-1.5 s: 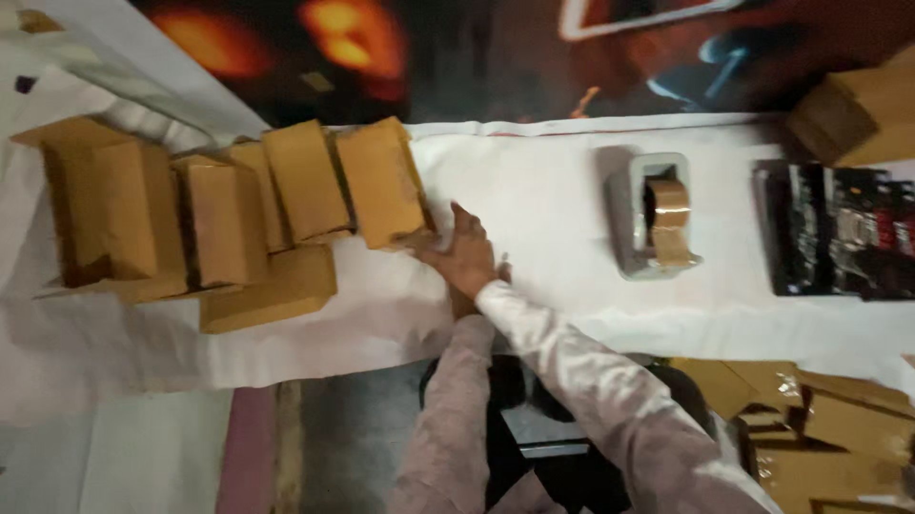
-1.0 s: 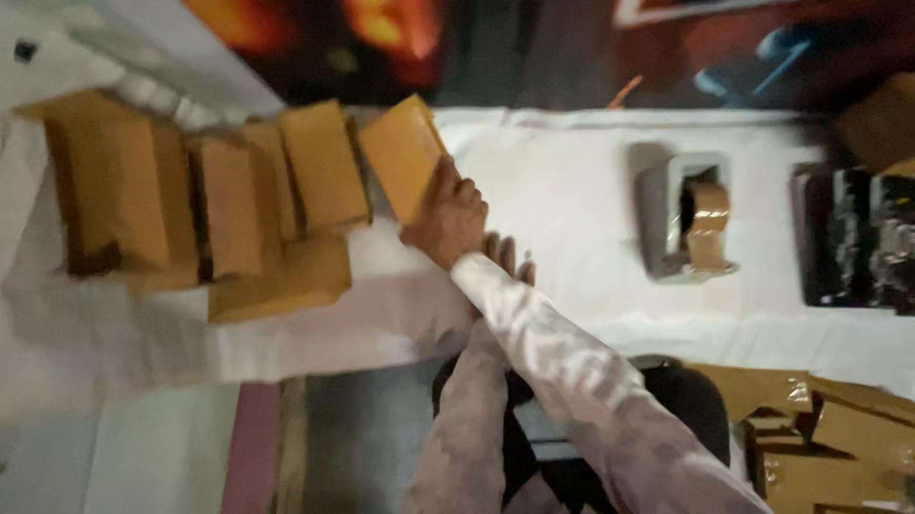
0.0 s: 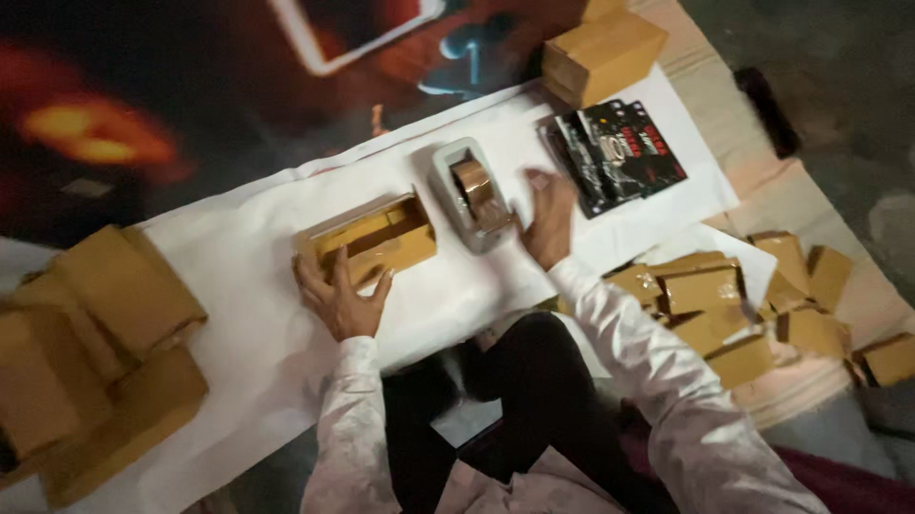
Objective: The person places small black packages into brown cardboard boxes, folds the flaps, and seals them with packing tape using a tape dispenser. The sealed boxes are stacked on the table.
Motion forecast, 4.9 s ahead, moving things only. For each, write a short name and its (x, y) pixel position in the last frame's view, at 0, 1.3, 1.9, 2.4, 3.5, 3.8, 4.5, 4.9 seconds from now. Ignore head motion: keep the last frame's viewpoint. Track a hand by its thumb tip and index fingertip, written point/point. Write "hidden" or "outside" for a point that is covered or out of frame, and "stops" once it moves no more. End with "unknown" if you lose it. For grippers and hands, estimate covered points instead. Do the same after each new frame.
small brown cardboard box: (369, 246) (353, 252) (350, 251) (354, 253) (352, 257) (350, 254) (345, 249) (344, 246)
black ULTRA package: (589, 161) (393, 223) (353, 240) (353, 244) (359, 254) (354, 251) (358, 254) (352, 246)
left hand: (390, 273)/(343, 245) (356, 285)/(335, 268) (357, 287)/(335, 268) (355, 293)/(339, 274) (342, 282)/(334, 280) (350, 294)/(331, 280) (355, 303)/(342, 294) (353, 288)/(312, 238)
right hand: (514, 207)/(526, 173) (436, 249)/(407, 209) (392, 236)/(379, 211) (391, 216)/(394, 201) (396, 270)/(393, 230) (397, 273)/(395, 239) (354, 210)/(379, 206) (358, 226)/(375, 192)

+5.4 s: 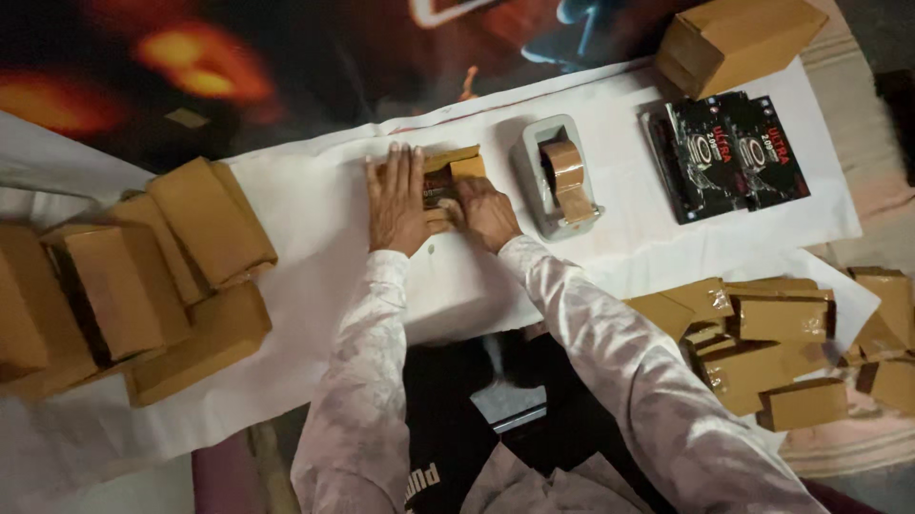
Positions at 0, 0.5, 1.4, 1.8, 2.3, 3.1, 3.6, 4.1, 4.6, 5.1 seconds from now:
small brown cardboard box: (436, 187) (432, 192) (433, 192) (436, 191) (453, 210) (460, 203) stops
strip of brown packing tape: hidden hidden hidden hidden hidden (577, 203) (582, 205) (586, 206) (594, 227) (591, 242)
left hand: (453, 230)/(417, 152) (452, 209)/(423, 155) (454, 230)/(407, 165) (466, 241)/(443, 168) (477, 253)/(470, 198) (492, 240)/(489, 186) (491, 238)/(488, 186) stops
right hand: (449, 204)/(462, 186) (454, 189)/(475, 155) (460, 199)/(476, 169) (482, 204)/(487, 176) (476, 235)/(516, 192) (597, 203)/(596, 204) (596, 194)/(585, 196) (604, 199)/(597, 204) (622, 225)/(614, 228) (607, 239)/(613, 251)

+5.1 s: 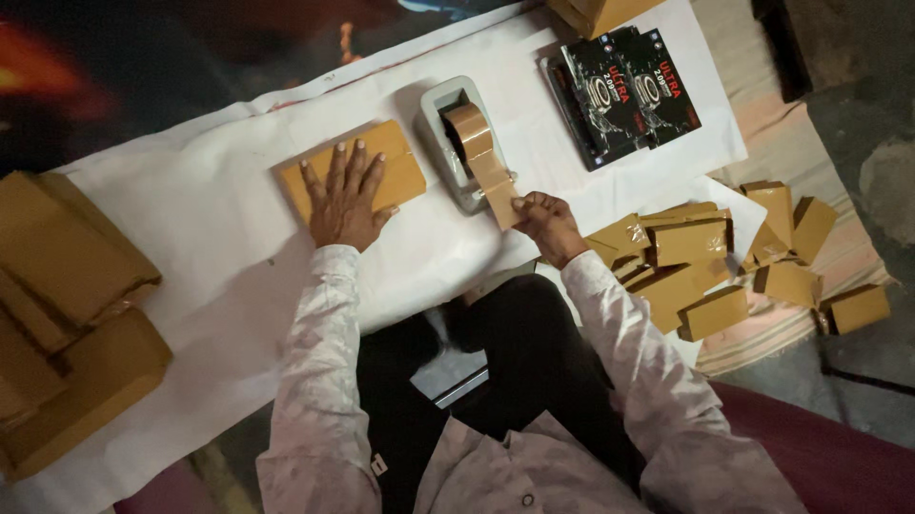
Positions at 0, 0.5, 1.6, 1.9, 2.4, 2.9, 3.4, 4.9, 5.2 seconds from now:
strip of brown packing tape: (503, 204) (498, 204) (374, 166) (365, 172) (363, 184) (371, 178) (369, 182) hidden hidden
left hand: (398, 211)/(381, 153) (396, 210)/(381, 152) (388, 212)/(316, 170) (361, 183)/(350, 187) (348, 185)/(331, 165) (347, 188)/(332, 169) (346, 190)/(342, 174) (335, 191)/(295, 187) (328, 203)/(291, 194)
right hand: (519, 199)/(526, 211) (507, 205)/(503, 208) (379, 159)/(387, 147) (370, 168)/(377, 156) (380, 181)/(368, 164) (394, 162)/(413, 137) (371, 176)/(369, 178) (355, 229)/(337, 182) (356, 246)/(325, 174)

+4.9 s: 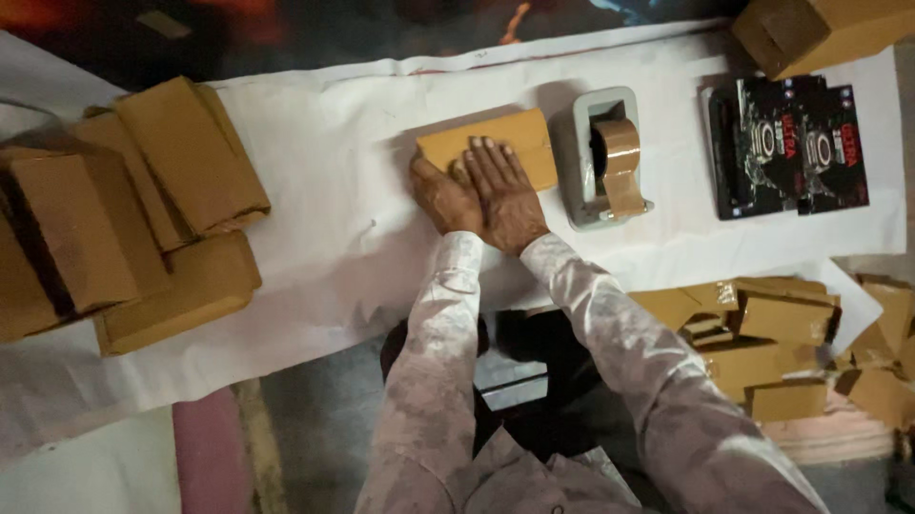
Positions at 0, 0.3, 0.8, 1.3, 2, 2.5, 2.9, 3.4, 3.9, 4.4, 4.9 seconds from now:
small brown cardboard box: (488, 157) (485, 159) (493, 150) (495, 161) (493, 162) (489, 162) (473, 178) (483, 208) (477, 193) (483, 196) (477, 183)
strip of brown packing tape: hidden hidden (494, 149) (490, 154) (484, 161) (477, 169) (470, 176) hidden hidden hidden (478, 180)
left hand: (454, 160)/(419, 145) (442, 169)/(411, 151) (476, 123)/(455, 119) (439, 135)/(436, 129) (434, 127)/(428, 134) (411, 120)/(414, 123) (428, 124)/(415, 139) (462, 191)/(442, 159) (457, 182)/(444, 147) (473, 199)/(460, 165) (466, 189)/(437, 167)
right hand: (462, 201)/(461, 151) (459, 219)/(454, 140) (487, 197)/(515, 120) (448, 147)/(468, 102) (495, 113)/(507, 89) (438, 126)/(451, 87) (498, 140)/(527, 126) (486, 214)/(506, 176) (452, 153)/(468, 102) (484, 217)/(485, 172) (489, 193)/(523, 161)

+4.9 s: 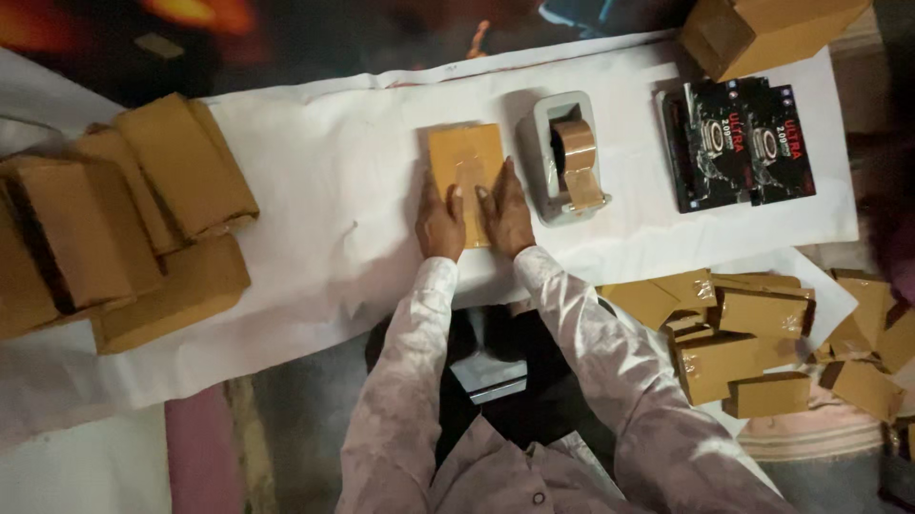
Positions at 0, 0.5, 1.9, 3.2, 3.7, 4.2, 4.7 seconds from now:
small brown cardboard box: (467, 186) (474, 187) (493, 184) (490, 186) (480, 169) (484, 177) (491, 172)
left hand: (457, 192)/(430, 173) (438, 221)/(449, 224) (440, 193)/(437, 172) (462, 147)/(457, 143) (476, 172)/(465, 139) (473, 190)/(461, 158) (492, 236)/(471, 199)
right hand: (479, 195)/(511, 164) (455, 145)/(473, 113) (455, 186)/(463, 157) (476, 151)/(486, 120) (484, 153)/(501, 121) (490, 215)/(507, 177) (491, 234)/(507, 191)

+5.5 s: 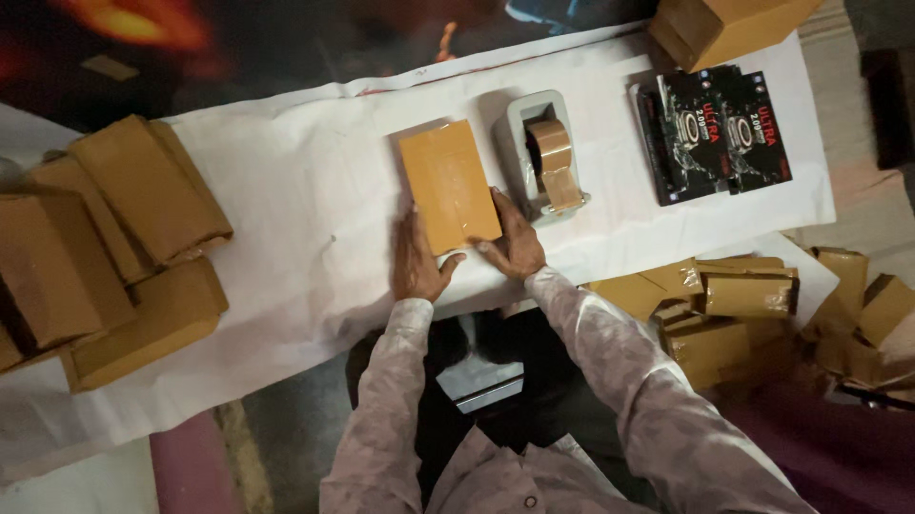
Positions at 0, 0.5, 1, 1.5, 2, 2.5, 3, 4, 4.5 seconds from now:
small brown cardboard box: (449, 187) (455, 167) (774, 19) (686, 9) (686, 9) (686, 9) hidden hidden hidden
strip of brown packing tape: (450, 188) (445, 170) (756, 31) hidden hidden hidden hidden hidden hidden
brown cardboard box with loose flaps: (152, 190) (152, 190) (152, 190) (152, 190) (152, 190) (152, 190) (120, 186) (156, 188) (156, 188)
left hand: (465, 250)/(414, 203) (471, 257)/(413, 205) (468, 244)/(424, 207) (462, 240)/(423, 208) (329, 214)/(291, 201) (208, 212)/(120, 216) (182, 210)/(101, 207) (143, 219)/(56, 219) outside
right hand: (477, 244)/(496, 190) (470, 203)/(484, 161) (743, 84)/(787, 66) (553, 223)/(547, 218) (467, 245)/(464, 228) stops

